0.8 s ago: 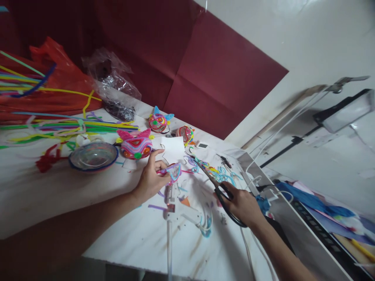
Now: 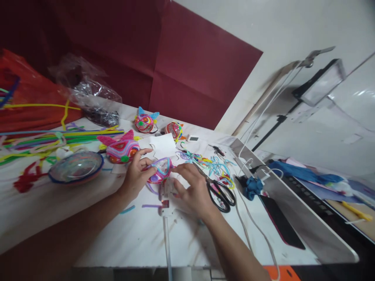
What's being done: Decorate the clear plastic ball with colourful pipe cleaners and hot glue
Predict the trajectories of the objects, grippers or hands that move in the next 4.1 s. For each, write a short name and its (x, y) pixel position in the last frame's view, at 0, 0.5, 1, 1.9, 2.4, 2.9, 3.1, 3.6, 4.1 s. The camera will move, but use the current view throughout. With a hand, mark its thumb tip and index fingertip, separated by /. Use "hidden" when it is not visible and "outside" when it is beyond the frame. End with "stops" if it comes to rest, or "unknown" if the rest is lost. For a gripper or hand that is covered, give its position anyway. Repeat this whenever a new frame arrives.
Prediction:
left hand: (158, 167)/(152, 152) (157, 168)/(152, 153) (153, 168)/(152, 153) (154, 169)/(157, 157) (155, 170)/(158, 160) (153, 170)/(156, 159) (152, 171)/(154, 158) stops
right hand: (176, 178)/(171, 172) (161, 174)/(154, 173) (161, 176)/(154, 174) (162, 175)/(155, 174) (163, 176)/(157, 174) (162, 177)/(157, 174) (162, 178)/(157, 175) (162, 179)/(158, 175) (164, 181)/(157, 174)

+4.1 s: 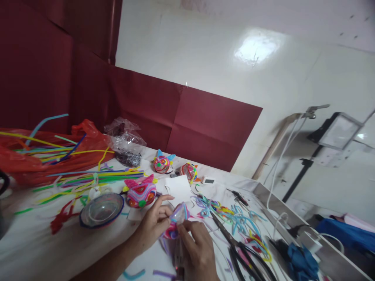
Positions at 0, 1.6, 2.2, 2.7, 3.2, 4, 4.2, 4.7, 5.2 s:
clear plastic ball decorated with pipe cleaners: (176, 220) (175, 221) (175, 217) (177, 217) (178, 217) (178, 211) (178, 211) (180, 215) (181, 217)
left hand: (172, 223)/(174, 201) (172, 221)/(169, 201) (169, 223)/(170, 200) (168, 222)/(170, 199) (169, 223)/(169, 200) (167, 210)/(166, 194) (167, 210)/(166, 194) (170, 215)/(167, 197) (170, 217)/(168, 198)
right hand: (183, 236)/(176, 226) (161, 190)/(155, 190) (197, 218)/(194, 216) (205, 231)/(200, 223) (204, 233)/(199, 225) (207, 229)/(198, 222) (207, 229)/(199, 221) (205, 232)/(198, 224) (204, 233)/(199, 226)

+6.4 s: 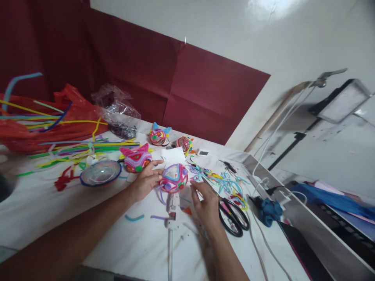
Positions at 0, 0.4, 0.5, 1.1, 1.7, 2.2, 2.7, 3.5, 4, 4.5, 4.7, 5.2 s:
clear plastic ball decorated with pipe cleaners: (174, 178) (174, 178) (174, 177) (174, 173) (168, 189) (165, 190) (164, 191) (157, 195) (158, 195) (159, 196) stops
light pink pipe cleaner: hidden hidden hidden hidden hidden hidden hidden hidden hidden (236, 167) (222, 150) (170, 187)
left hand: (164, 178)/(163, 164) (165, 177)/(164, 163) (164, 177)/(163, 162) (165, 167)/(167, 153) (162, 177)/(173, 163) (160, 178)/(169, 168) (162, 173)/(165, 168) (160, 178)/(160, 174) (160, 176)/(158, 171) unknown
right hand: (195, 188)/(189, 183) (196, 187)/(189, 182) (196, 187)/(189, 182) (202, 184)/(196, 179) (200, 185)/(194, 179) (183, 196)/(181, 184) (187, 195)/(185, 184) (214, 187)/(210, 184) (211, 184)/(207, 185) (231, 172)/(229, 178) (218, 172)/(215, 172) (186, 192)/(184, 193)

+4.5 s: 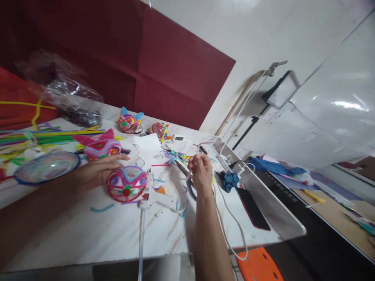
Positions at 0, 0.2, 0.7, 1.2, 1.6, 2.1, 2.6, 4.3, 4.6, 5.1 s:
clear plastic ball decorated with pipe cleaners: (128, 184) (128, 185) (126, 187) (126, 187) (124, 188) stops
light pink pipe cleaner: (202, 148) (191, 133) (143, 174) (142, 179) (140, 184) (137, 183) stops
right hand: (198, 153)/(196, 159) (184, 153)/(182, 154) (156, 176)/(154, 178) (155, 181)/(154, 184) (149, 188)/(145, 190) (143, 187)/(140, 193) (149, 186)/(145, 194) unknown

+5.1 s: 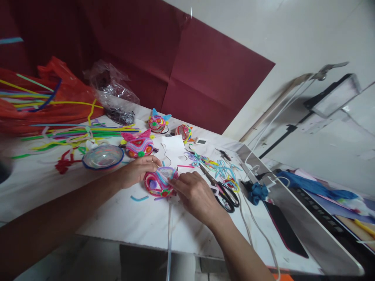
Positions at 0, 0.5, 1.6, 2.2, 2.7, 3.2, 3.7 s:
clear plastic ball decorated with pipe cleaners: (161, 181) (162, 181) (159, 159) (159, 158) (158, 161) stops
white hot glue gun: (173, 197) (173, 197) (183, 183) (209, 167) (197, 174) (184, 181) (183, 183)
light pink pipe cleaner: (167, 177) (177, 175) (222, 193) stops
left hand: (161, 170)/(160, 167) (162, 168)/(161, 164) (149, 151)/(150, 145) (152, 152)/(151, 146) (156, 155)/(155, 153) (157, 160)/(157, 156) (157, 161)/(157, 156)
right hand: (174, 189)/(167, 183) (184, 180)/(176, 178) (195, 196)/(186, 186) (209, 184)/(199, 176) unknown

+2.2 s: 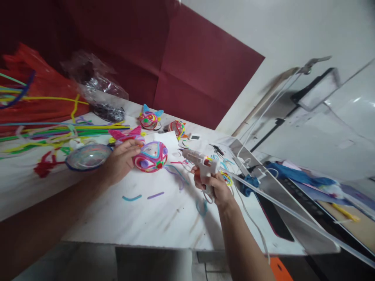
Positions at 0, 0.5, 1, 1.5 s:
white hot glue gun: (202, 163) (190, 170) (176, 177) (175, 179)
left hand: (142, 150)/(141, 144) (146, 154)/(146, 151) (148, 158)/(149, 154) (149, 159)/(149, 154)

